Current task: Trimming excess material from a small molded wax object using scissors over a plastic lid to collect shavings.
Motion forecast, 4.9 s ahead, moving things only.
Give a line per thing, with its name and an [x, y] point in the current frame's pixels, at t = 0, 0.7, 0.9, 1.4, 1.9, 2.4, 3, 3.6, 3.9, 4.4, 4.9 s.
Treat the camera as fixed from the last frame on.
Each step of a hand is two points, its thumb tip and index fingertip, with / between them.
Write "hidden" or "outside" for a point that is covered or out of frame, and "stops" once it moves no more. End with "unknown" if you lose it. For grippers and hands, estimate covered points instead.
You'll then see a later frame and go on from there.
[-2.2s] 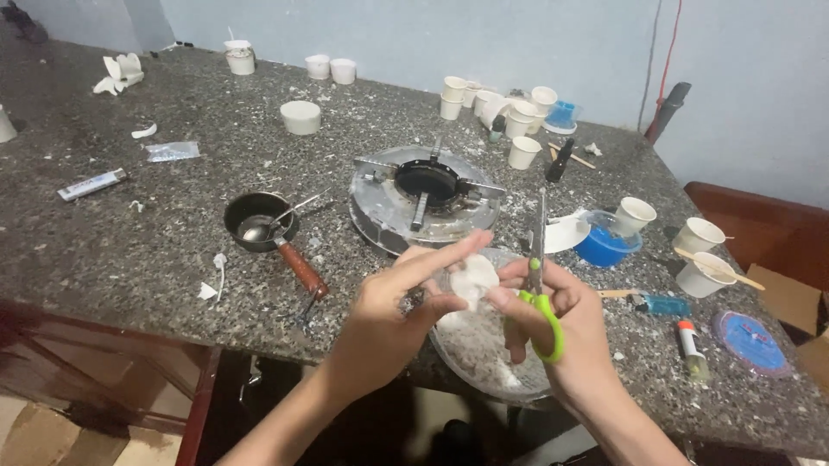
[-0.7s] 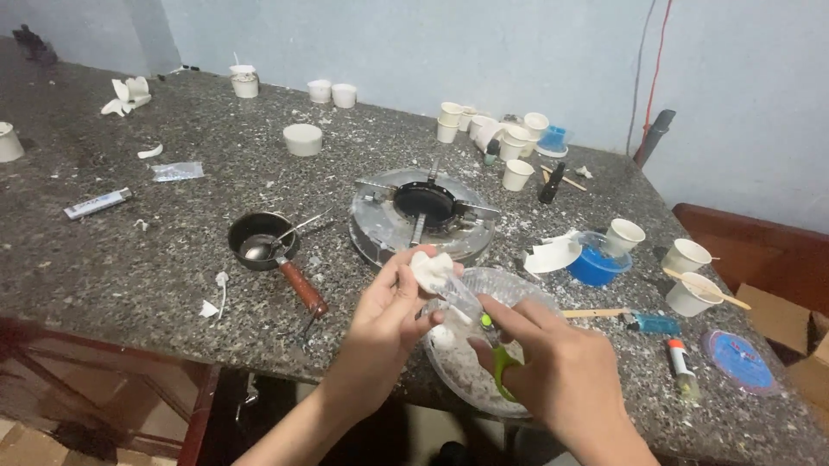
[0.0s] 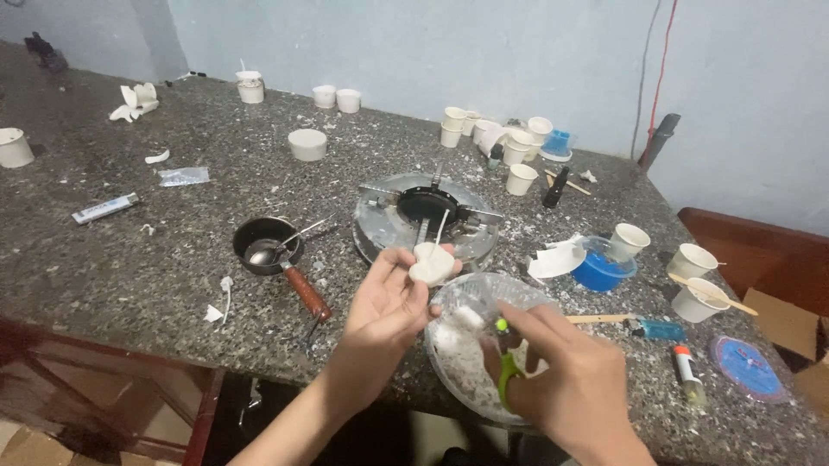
small white heart-shaped wax candle: [431, 264] [440, 275] [436, 277] [439, 274] [443, 280] [436, 278] [437, 273] [438, 281] [439, 280] [445, 288] [446, 286]
left hand: [432, 296]/[428, 272] [452, 309]/[441, 246] [447, 310]/[430, 248] [452, 311]/[438, 248] [455, 315]/[442, 252] [455, 310]/[435, 258] [452, 309]/[433, 265] [445, 307]/[427, 280] [446, 302]/[425, 280] [452, 310]/[429, 285] [452, 306]/[438, 281]
right hand: [485, 340]/[486, 309] [476, 338]/[480, 309] [476, 340]/[472, 304] [476, 345]/[482, 314] [475, 346]/[478, 302] [467, 360]/[471, 313] [460, 360]/[503, 375] [491, 342]/[504, 364] [467, 355]/[501, 374] [507, 354]/[514, 368] [480, 347]/[509, 370]

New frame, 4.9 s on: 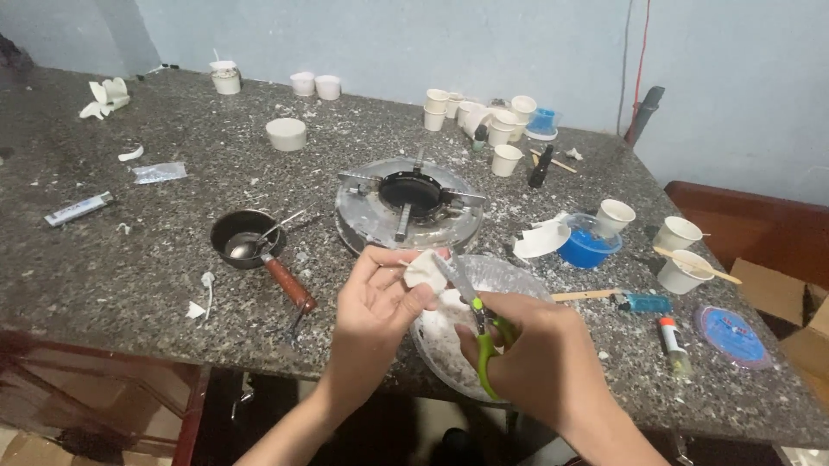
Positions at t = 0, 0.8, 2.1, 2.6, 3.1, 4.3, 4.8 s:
green-handled scissors: [479, 313] [480, 313] [490, 308] [487, 311] [494, 303] [474, 314] [485, 312]
left hand: [431, 290]/[417, 265] [421, 281]/[430, 242] [425, 281]/[456, 274] [412, 271]/[435, 237] [417, 272]/[445, 252] [423, 280]/[444, 313] [417, 271]/[440, 244]
right hand: [464, 330]/[493, 351] [470, 330]/[500, 344] [513, 314]/[477, 303] [477, 332]/[498, 347] [495, 315]/[502, 332] [475, 332]/[477, 350] [476, 331]/[492, 334]

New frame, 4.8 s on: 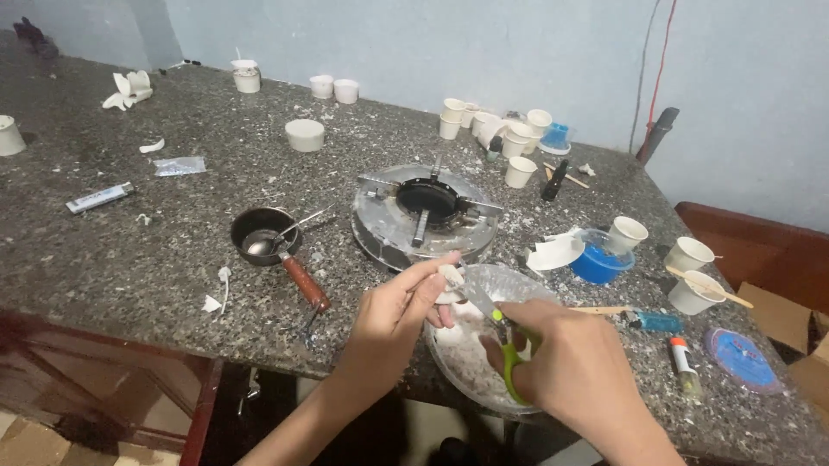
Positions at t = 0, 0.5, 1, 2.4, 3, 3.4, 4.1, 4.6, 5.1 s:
small white heart-shaped wax candle: [448, 283] [448, 286] [443, 279] [477, 302] [465, 293] [447, 280] [442, 277] stops
green-handled scissors: [500, 322] [499, 326] [503, 321] [519, 298] [525, 300] [512, 329] [499, 333] stops
left hand: [440, 278]/[460, 252] [460, 296]/[457, 254] [453, 293]/[454, 263] [485, 340]/[476, 285] [450, 294]/[475, 263] [430, 280]/[458, 251] stops
right hand: [490, 340]/[507, 344] [491, 349]/[486, 321] [497, 338]/[490, 328] [482, 299]/[498, 331] [484, 313]/[484, 313] [473, 356]/[472, 335] [476, 351]/[508, 361] [473, 355]/[528, 367] [477, 353]/[515, 363]

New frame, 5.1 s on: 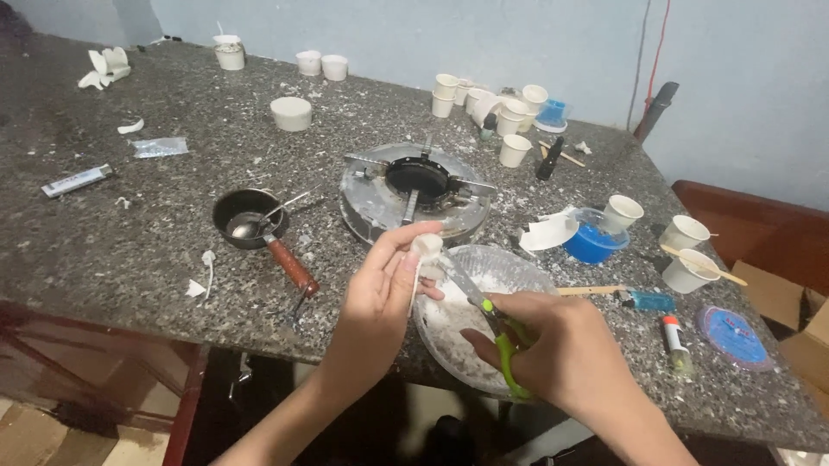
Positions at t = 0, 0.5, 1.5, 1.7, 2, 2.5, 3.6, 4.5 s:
small white heart-shaped wax candle: [429, 255] [424, 249] [459, 269] [454, 271] [452, 279] [440, 270] [439, 271] [467, 271]
green-handled scissors: [491, 313] [513, 291] [514, 269] [512, 288] [505, 305] [499, 300] [503, 296] [519, 266]
left hand: [416, 256]/[441, 232] [414, 254]/[429, 227] [453, 284]/[453, 253] [440, 276]/[458, 259] [439, 271]/[461, 259] [428, 267]/[454, 273] [427, 263]/[432, 311] [457, 286]/[448, 247]
right hand: [467, 335]/[505, 345] [478, 305]/[473, 291] [473, 285]/[465, 278] [475, 311]/[483, 298] [473, 330]/[476, 300] [475, 328]/[483, 283] [535, 306]/[494, 271] [481, 281]/[479, 286]

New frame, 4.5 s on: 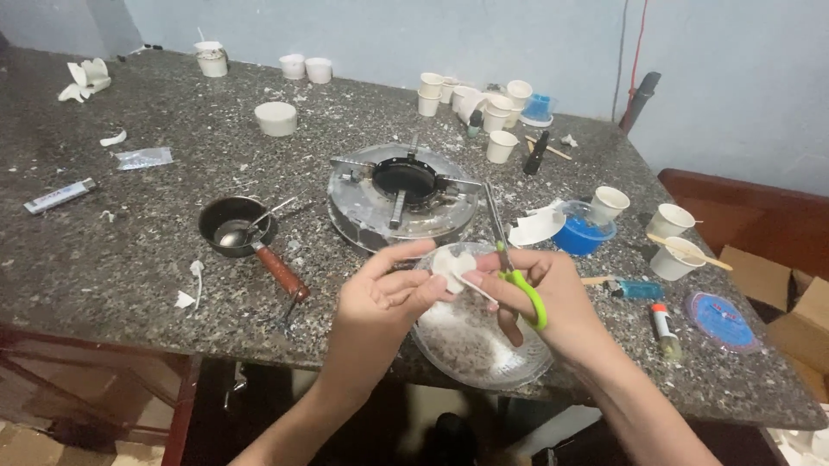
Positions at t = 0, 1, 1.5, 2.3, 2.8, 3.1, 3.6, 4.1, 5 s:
small white heart-shaped wax candle: [453, 269] [457, 269] [456, 262] [441, 261] [402, 233] [416, 237] [401, 229] [398, 228] [395, 232]
green-handled scissors: [505, 261] [509, 257] [508, 251] [497, 260] [489, 285] [476, 287] [476, 265] [457, 276] [457, 271]
left hand: [444, 284]/[434, 246] [432, 282]/[436, 264] [435, 285]/[441, 226] [436, 280]/[441, 252] [401, 255]/[400, 224] [411, 256]/[411, 233] [396, 246]/[401, 227] [381, 237]/[410, 228] [370, 227]/[392, 217]
right hand: [468, 278]/[467, 283] [473, 268]/[466, 272] [472, 263]/[469, 272] [457, 275]/[453, 276] [457, 323]/[464, 262] [453, 319]/[462, 277] [486, 296]/[460, 255] [467, 310]/[458, 259] [469, 311]/[460, 263]

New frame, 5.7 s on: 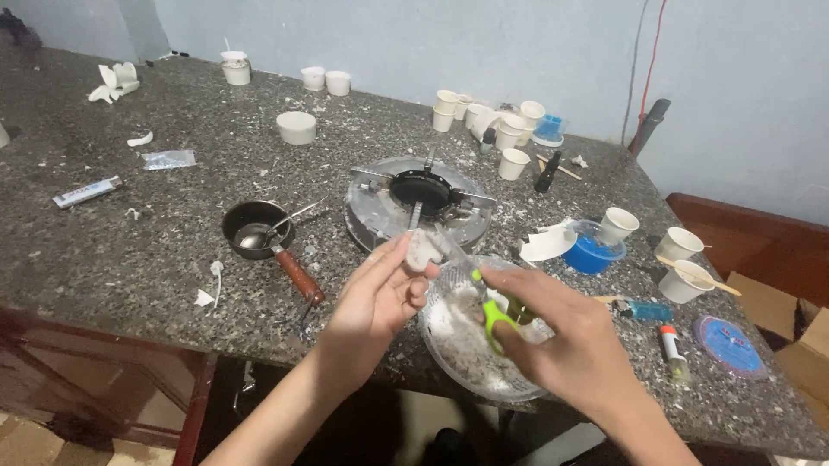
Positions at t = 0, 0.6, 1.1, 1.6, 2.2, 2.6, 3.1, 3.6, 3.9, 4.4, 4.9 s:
small white heart-shaped wax candle: [422, 250] [421, 243] [408, 238] [417, 245] [429, 257] [430, 258] [435, 261] [439, 267] [427, 257] stops
green-handled scissors: [482, 286] [489, 277] [474, 290] [478, 283] [482, 303] [496, 295] [505, 298] [516, 279] [515, 297] [502, 299] [505, 298]
left hand: [404, 248]/[418, 237] [424, 267]/[415, 247] [406, 251]/[384, 193] [429, 266]/[423, 217] [445, 292]/[433, 232] [448, 284]/[437, 229] [452, 285]/[446, 236] [458, 298]/[452, 242] [445, 288]/[436, 232] [445, 287]/[441, 232] [443, 281]/[440, 230]
right hand: [492, 330]/[483, 272] [497, 326]/[492, 264] [485, 328]/[474, 278] [489, 329]/[478, 271] [493, 333]/[482, 291] [507, 322]/[491, 286] [518, 322]/[502, 286] [532, 308]/[516, 272] [526, 324]/[511, 284] [513, 322]/[497, 286] [513, 323]/[506, 287]

